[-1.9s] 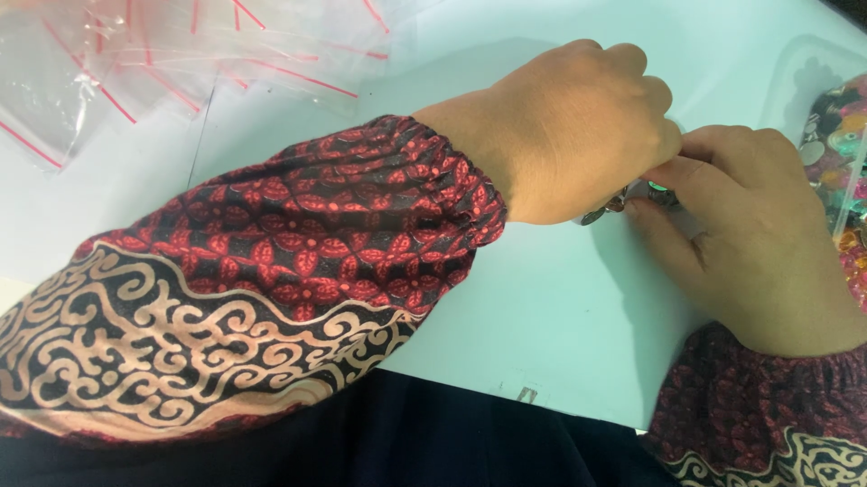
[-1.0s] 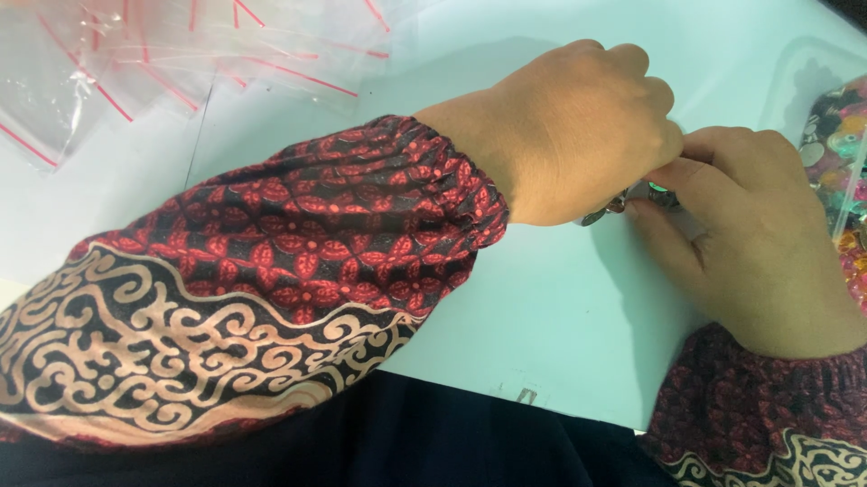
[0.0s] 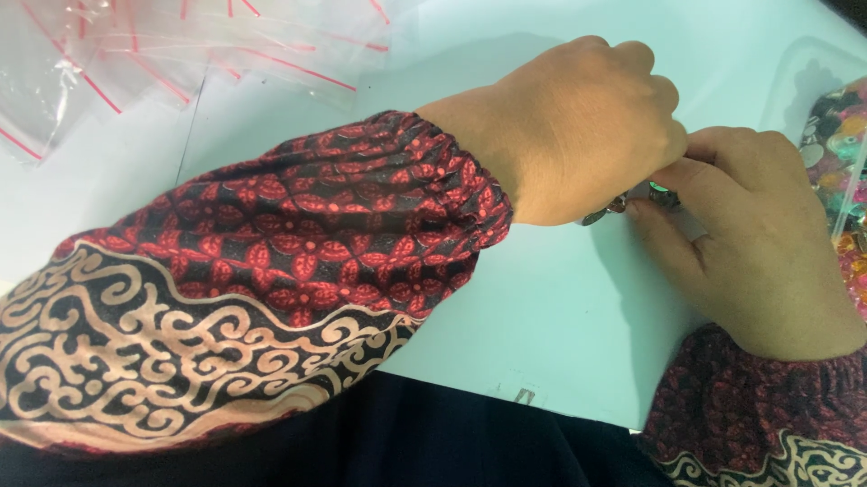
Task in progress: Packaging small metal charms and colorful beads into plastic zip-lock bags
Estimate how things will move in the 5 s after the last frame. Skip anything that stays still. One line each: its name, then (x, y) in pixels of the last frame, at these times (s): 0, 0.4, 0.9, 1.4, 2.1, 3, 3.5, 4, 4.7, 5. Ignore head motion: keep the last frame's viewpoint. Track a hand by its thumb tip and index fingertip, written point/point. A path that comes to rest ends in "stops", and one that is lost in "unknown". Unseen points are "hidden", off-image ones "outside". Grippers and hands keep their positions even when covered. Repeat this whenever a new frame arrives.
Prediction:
bunch of small metal charms: (662, 193) (662, 193) (663, 192) (660, 194) (693, 193) (678, 194) (670, 194) (676, 196) (675, 204) (671, 208)
left hand: (614, 161)/(619, 165) (605, 155)/(608, 170) (593, 148)/(601, 173) (612, 164)/(609, 168) (615, 168)/(604, 160) (621, 167)/(619, 163) (620, 168)/(616, 161) (622, 176)/(619, 164) (621, 174)/(617, 165) (624, 169)/(608, 169)
right hand: (639, 200)/(635, 167) (638, 199)/(638, 161) (638, 192)/(636, 164) (637, 195)/(631, 163) (676, 196)/(678, 169) (676, 192)/(666, 175) (686, 192)/(671, 165) (674, 211)/(663, 177) (657, 210)/(661, 179) (648, 214)/(653, 177)

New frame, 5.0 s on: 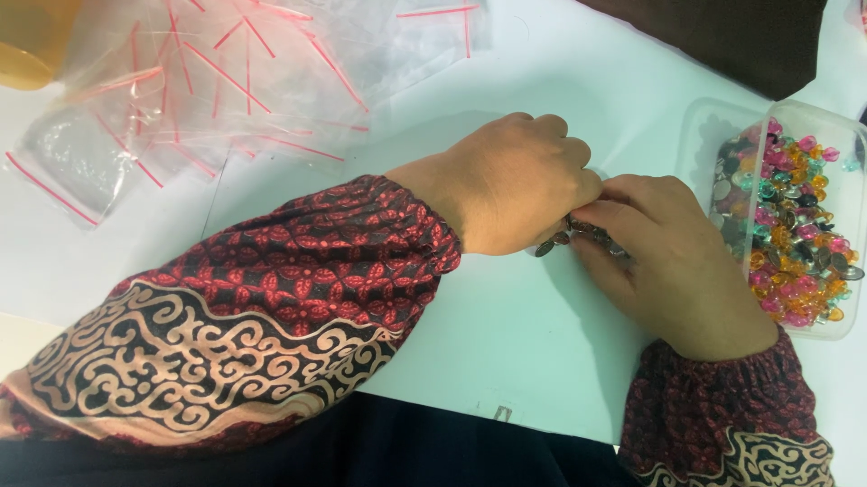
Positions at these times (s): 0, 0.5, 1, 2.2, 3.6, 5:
right hand: (578, 239)/(575, 210) (579, 238)/(571, 217) (576, 238)/(570, 218) (573, 243)/(570, 217) (575, 240)/(571, 211) (611, 231)/(594, 207)

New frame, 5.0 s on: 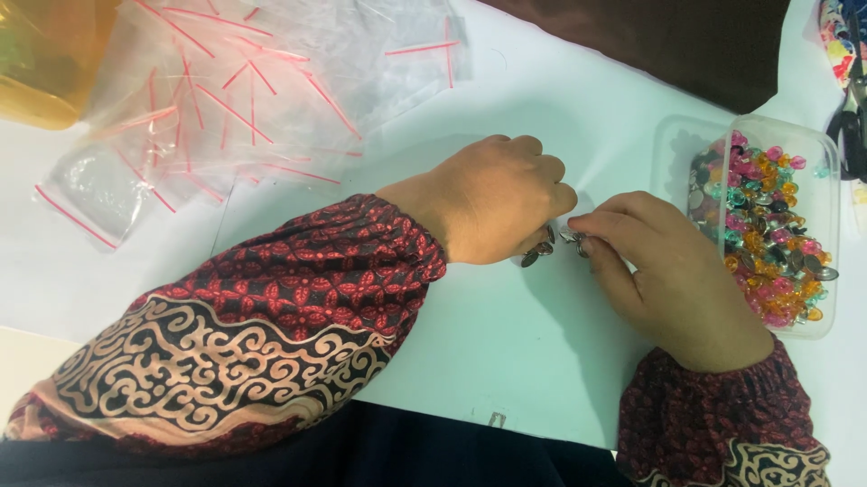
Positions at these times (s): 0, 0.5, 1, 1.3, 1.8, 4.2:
small clear zip-lock bag with red strip: (421, 73) (421, 73) (421, 73) (421, 73) (421, 73) (432, 50)
left hand: (540, 224)/(538, 213) (547, 227)/(538, 214) (524, 220)/(530, 219) (537, 221)/(534, 214) (542, 226)/(532, 210) outside
right hand: (588, 243)/(571, 222) (556, 246)/(556, 245) (607, 231)/(603, 224) (622, 222)/(597, 199) (635, 213)/(605, 197) (428, 66)/(422, 42)

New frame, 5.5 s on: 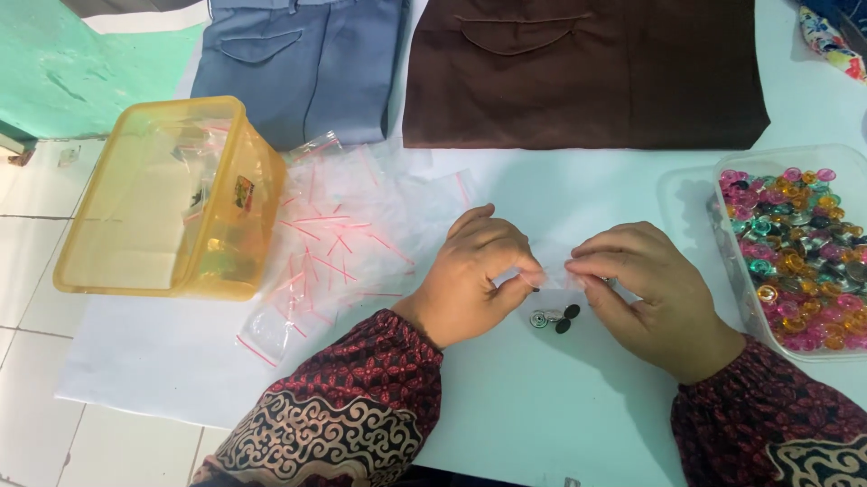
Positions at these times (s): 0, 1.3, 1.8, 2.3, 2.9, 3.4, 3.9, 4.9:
small clear zip-lock bag with red strip: (555, 277) (544, 280) (540, 288) (543, 278) stops
left hand: (535, 269)/(534, 276) (555, 290)/(553, 247) (550, 302)/(556, 249) (549, 291)/(534, 274) (525, 277)/(527, 281) (521, 283)/(524, 285) (543, 286)/(551, 259) (520, 270)/(546, 264)
right hand: (582, 276)/(568, 266) (552, 288)/(543, 288) (548, 298)/(550, 299) (553, 285)/(557, 287) (546, 290)/(548, 292) (557, 275)/(561, 278) (552, 281)/(559, 283) (549, 282)/(557, 285)

